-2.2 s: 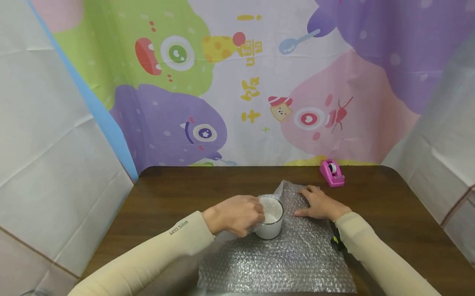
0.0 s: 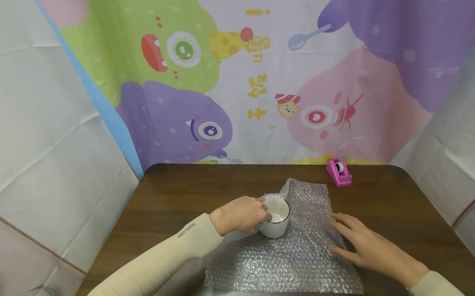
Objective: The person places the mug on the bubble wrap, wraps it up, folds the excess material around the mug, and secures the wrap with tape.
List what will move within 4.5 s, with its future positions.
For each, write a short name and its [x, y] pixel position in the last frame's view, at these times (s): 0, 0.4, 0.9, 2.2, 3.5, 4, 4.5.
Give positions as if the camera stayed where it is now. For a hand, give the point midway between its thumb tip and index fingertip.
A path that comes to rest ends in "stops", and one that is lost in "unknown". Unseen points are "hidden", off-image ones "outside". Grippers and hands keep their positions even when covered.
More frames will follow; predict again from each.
sheet of clear bubble wrap: [284, 247] [284, 247] [284, 247] [283, 246] [273, 240] [268, 239] [265, 239]
right hand: [321, 232] [322, 257] [325, 273] [338, 258] [318, 225] [310, 217] [303, 209]

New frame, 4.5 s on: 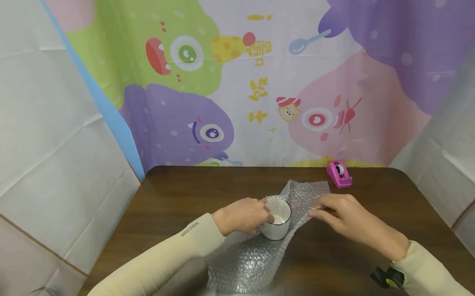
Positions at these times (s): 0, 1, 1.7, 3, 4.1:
right hand: [304, 211] [285, 196] [277, 194] [282, 217] [279, 216]

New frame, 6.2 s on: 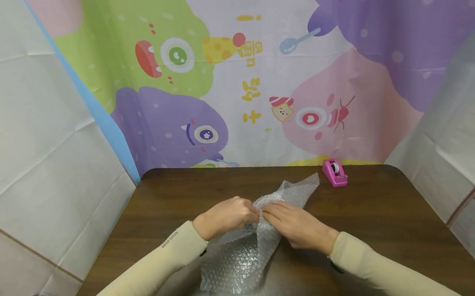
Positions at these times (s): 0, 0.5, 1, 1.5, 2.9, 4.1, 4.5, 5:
left hand: [251, 214] [245, 214] [244, 212] [255, 215] [258, 218] [234, 251] [226, 269] [232, 277]

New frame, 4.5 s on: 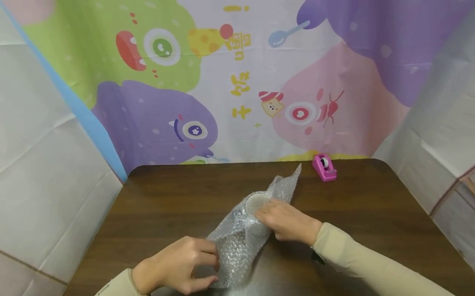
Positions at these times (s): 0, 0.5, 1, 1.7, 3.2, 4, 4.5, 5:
sheet of clear bubble wrap: [246, 230] [247, 230] [248, 229] [251, 227] [261, 219] stops
left hand: [215, 268] [222, 275] [210, 257] [226, 249] [249, 210] [251, 206] [253, 203] [251, 201]

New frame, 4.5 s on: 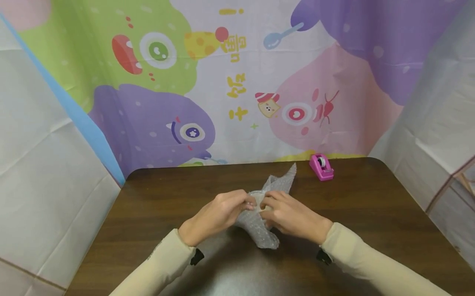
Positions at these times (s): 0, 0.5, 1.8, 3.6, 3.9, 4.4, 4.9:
left hand: [251, 204] [249, 202] [255, 195] [262, 191] [263, 192] [264, 193] [250, 204]
right hand: [261, 218] [268, 210] [267, 212] [257, 206] [257, 210] stops

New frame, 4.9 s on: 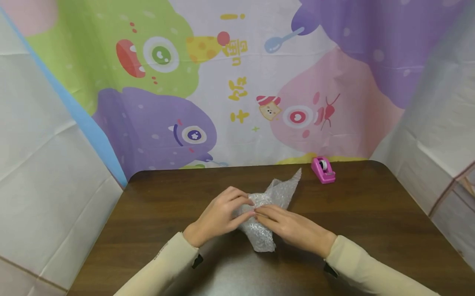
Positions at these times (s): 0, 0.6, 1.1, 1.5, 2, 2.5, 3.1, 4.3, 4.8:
left hand: [251, 207] [248, 226] [251, 224] [254, 220] [254, 219] [253, 220] [254, 219] [252, 223] [253, 223]

